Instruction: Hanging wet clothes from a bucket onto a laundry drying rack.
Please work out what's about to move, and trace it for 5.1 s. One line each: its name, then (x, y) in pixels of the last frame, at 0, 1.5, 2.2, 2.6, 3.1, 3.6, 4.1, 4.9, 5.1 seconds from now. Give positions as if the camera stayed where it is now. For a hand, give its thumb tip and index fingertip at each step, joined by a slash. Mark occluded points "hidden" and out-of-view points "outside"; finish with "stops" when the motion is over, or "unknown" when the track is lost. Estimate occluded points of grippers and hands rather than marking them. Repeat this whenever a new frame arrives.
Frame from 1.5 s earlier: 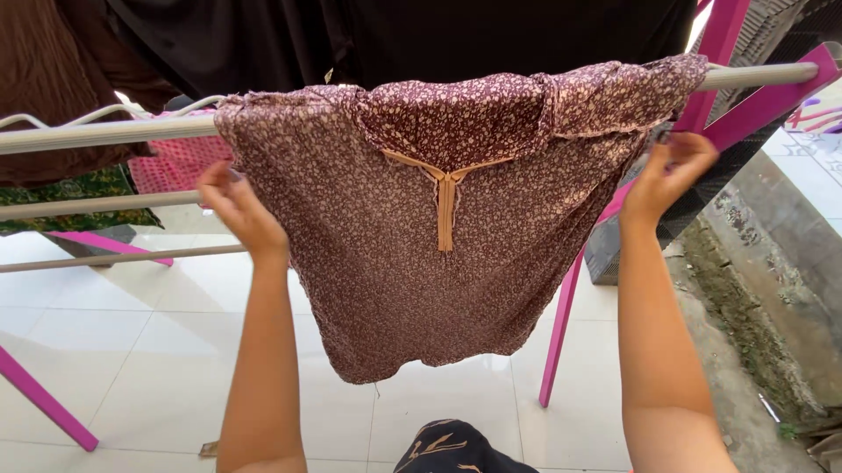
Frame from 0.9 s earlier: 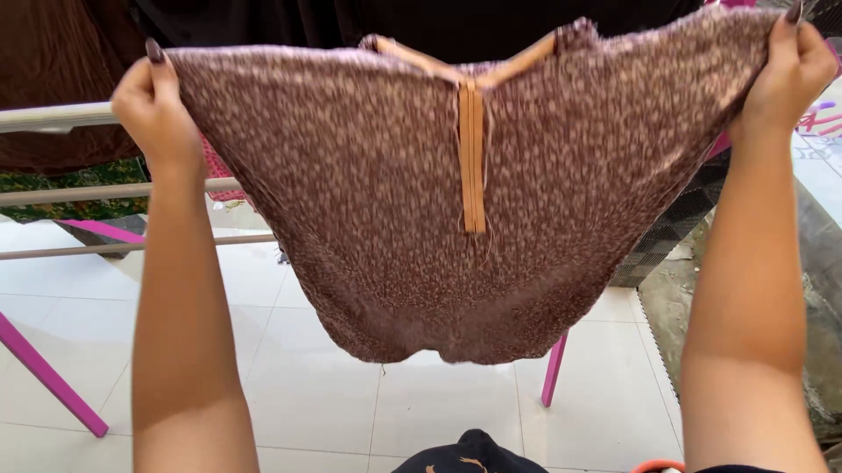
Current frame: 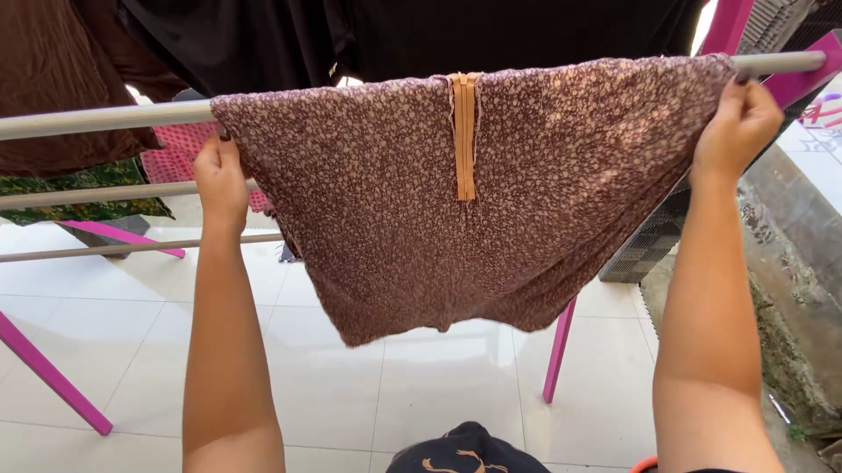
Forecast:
maroon floral dress: (454, 217) (443, 211) (460, 211) (441, 210) (441, 217) (455, 227) (463, 231) (478, 243) (476, 227)
left hand: (227, 134)/(239, 144) (271, 222)/(272, 212) (205, 124)/(219, 142) (179, 144)/(191, 152) (222, 213)/(236, 227) (226, 253)/(230, 270) (286, 311)/(293, 319) (338, 353)/(340, 357) (350, 364)/(349, 368)
right hand: (737, 76)/(724, 107) (662, 166)/(659, 159) (778, 44)/(768, 38) (768, 66)/(756, 80) (671, 164)/(664, 175) (700, 201)/(689, 207) (645, 274)/(637, 286) (618, 337)/(617, 352) (614, 350)/(608, 364)

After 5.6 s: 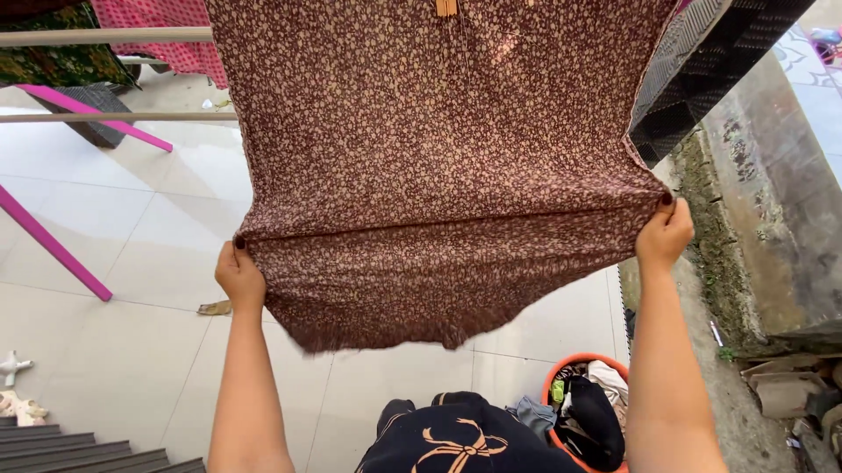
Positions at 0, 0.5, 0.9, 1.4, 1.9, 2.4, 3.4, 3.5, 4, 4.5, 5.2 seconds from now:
maroon floral dress: (445, 131) (438, 137) (429, 138) (427, 133) (430, 118) (429, 120) (437, 105) (440, 108) (463, 140) (449, 147) (427, 179)
left hand: (240, 241)/(246, 256) (317, 289)/(308, 289) (328, 313)/(326, 316) (252, 276)/(257, 284) (268, 233)/(271, 217) (236, 270)/(237, 261) (214, 74)/(163, 24) (198, 42)/(147, 7) (164, 12)/(120, 1) (387, 242)/(347, 215) (569, 313)/(585, 298)
right hand: (671, 193)/(665, 214) (565, 260)/(572, 255) (551, 282)/(550, 285) (618, 217)/(620, 230) (597, 222)/(593, 213) (629, 210)/(632, 210) (714, 4)/outside (736, 5)/outside (761, 53)/outside (536, 212)/(564, 185) (607, 379)/(624, 370)

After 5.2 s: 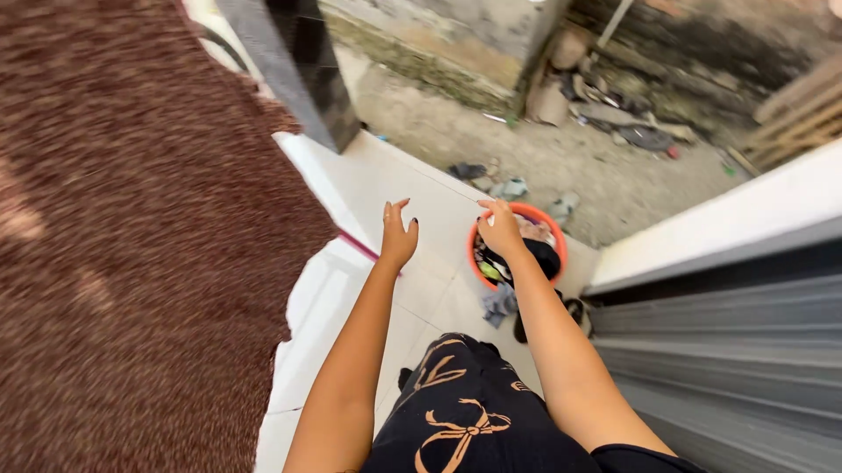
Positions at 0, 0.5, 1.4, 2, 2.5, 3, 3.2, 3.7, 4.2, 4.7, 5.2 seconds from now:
small grey shorts: (499, 305) (499, 305) (496, 263) (498, 230) (511, 163) (504, 203) (476, 227) (338, 390) outside outside outside
left hand: (415, 222)/(409, 202) (503, 197)/(497, 175) (483, 206)/(485, 193) (486, 230)/(484, 222) (473, 183)/(468, 179) (469, 230)/(482, 222) (430, 258)/(437, 243) outside/(251, 470) outside outside outside
right hand: (480, 221)/(480, 204) (595, 217)/(597, 205) (504, 257)/(511, 253) (510, 220)/(509, 224) (521, 150)/(511, 147) (507, 171)/(497, 147) (482, 188)/(473, 153) (343, 345)/(323, 317) outside outside outside

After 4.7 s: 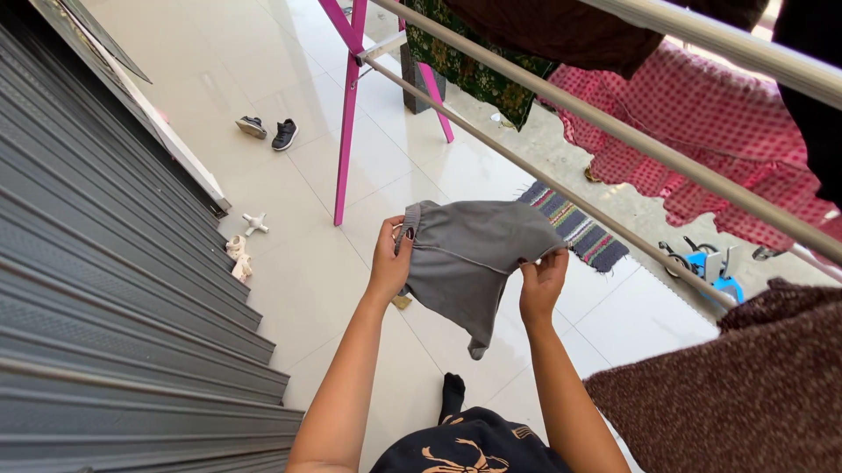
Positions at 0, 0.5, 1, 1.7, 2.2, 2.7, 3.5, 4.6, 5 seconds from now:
small grey shorts: (471, 260) (504, 142) (492, 87) (443, 73) (400, 57) (364, 28) (357, 22) outside outside
left hand: (410, 234)/(410, 220) (419, 141)/(417, 127) (442, 43)/(439, 15) (414, 27)/(412, 8) (348, 62)/(347, 42) (332, 90)/(325, 74) (324, 110)/(316, 95) (470, 160)/(480, 148) (562, 235)/(579, 226)
right hand: (524, 261)/(545, 238) (559, 144)/(574, 129) (583, 69)/(597, 66) (438, 84)/(436, 50) (399, 47)/(387, 13) (370, 23)/outside (338, 8)/outside (490, 176)/(484, 160) (579, 260)/(581, 237)

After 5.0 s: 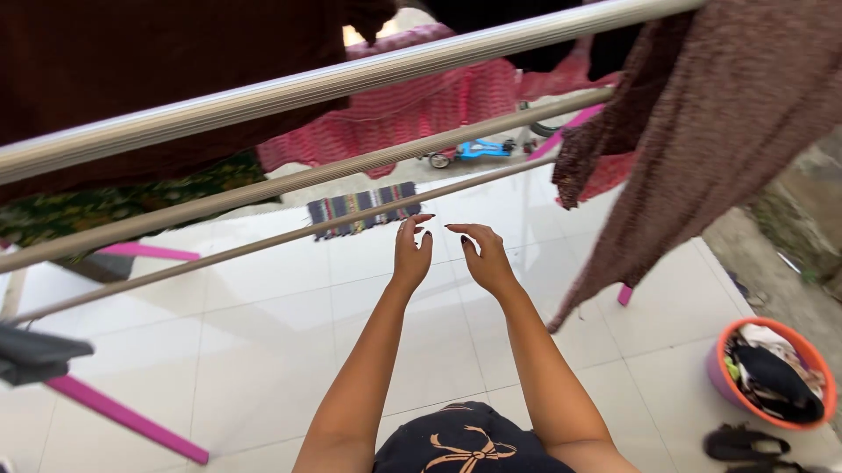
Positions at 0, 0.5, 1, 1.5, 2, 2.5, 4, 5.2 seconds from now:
black bra: (774, 377) (774, 377) (774, 377) (774, 377) (774, 377) (774, 377) (816, 340) outside
left hand: (428, 234)/(430, 217) (639, 243)/(648, 232) (819, 265)/(840, 257) outside outside outside outside/(839, 293) outside
right hand: (465, 241)/(448, 226) (686, 261)/(677, 240) outside outside outside outside outside outside

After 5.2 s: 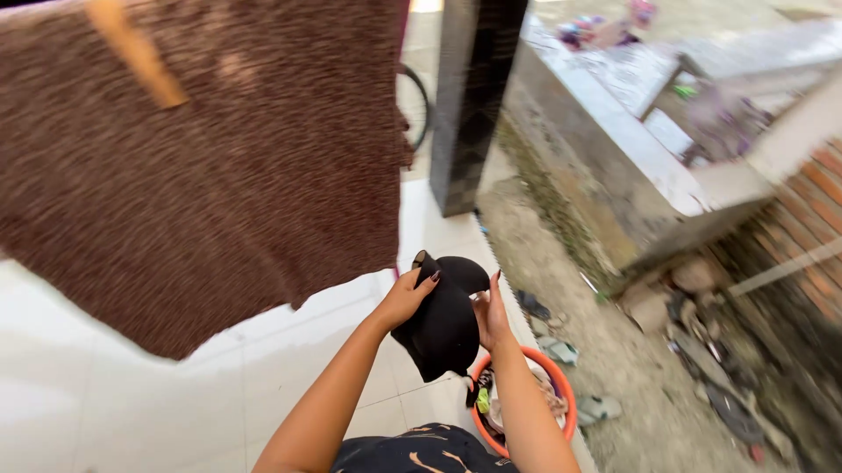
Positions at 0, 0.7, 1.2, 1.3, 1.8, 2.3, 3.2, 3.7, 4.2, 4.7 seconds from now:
black bra: (442, 315) (122, 368) outside outside outside outside outside outside outside outside
left hand: (435, 275)/(438, 284) (55, 377)/(84, 364) outside outside outside outside outside outside outside outside
right hand: (497, 274)/(460, 287) (142, 283)/(134, 294) outside outside outside outside outside outside outside outside

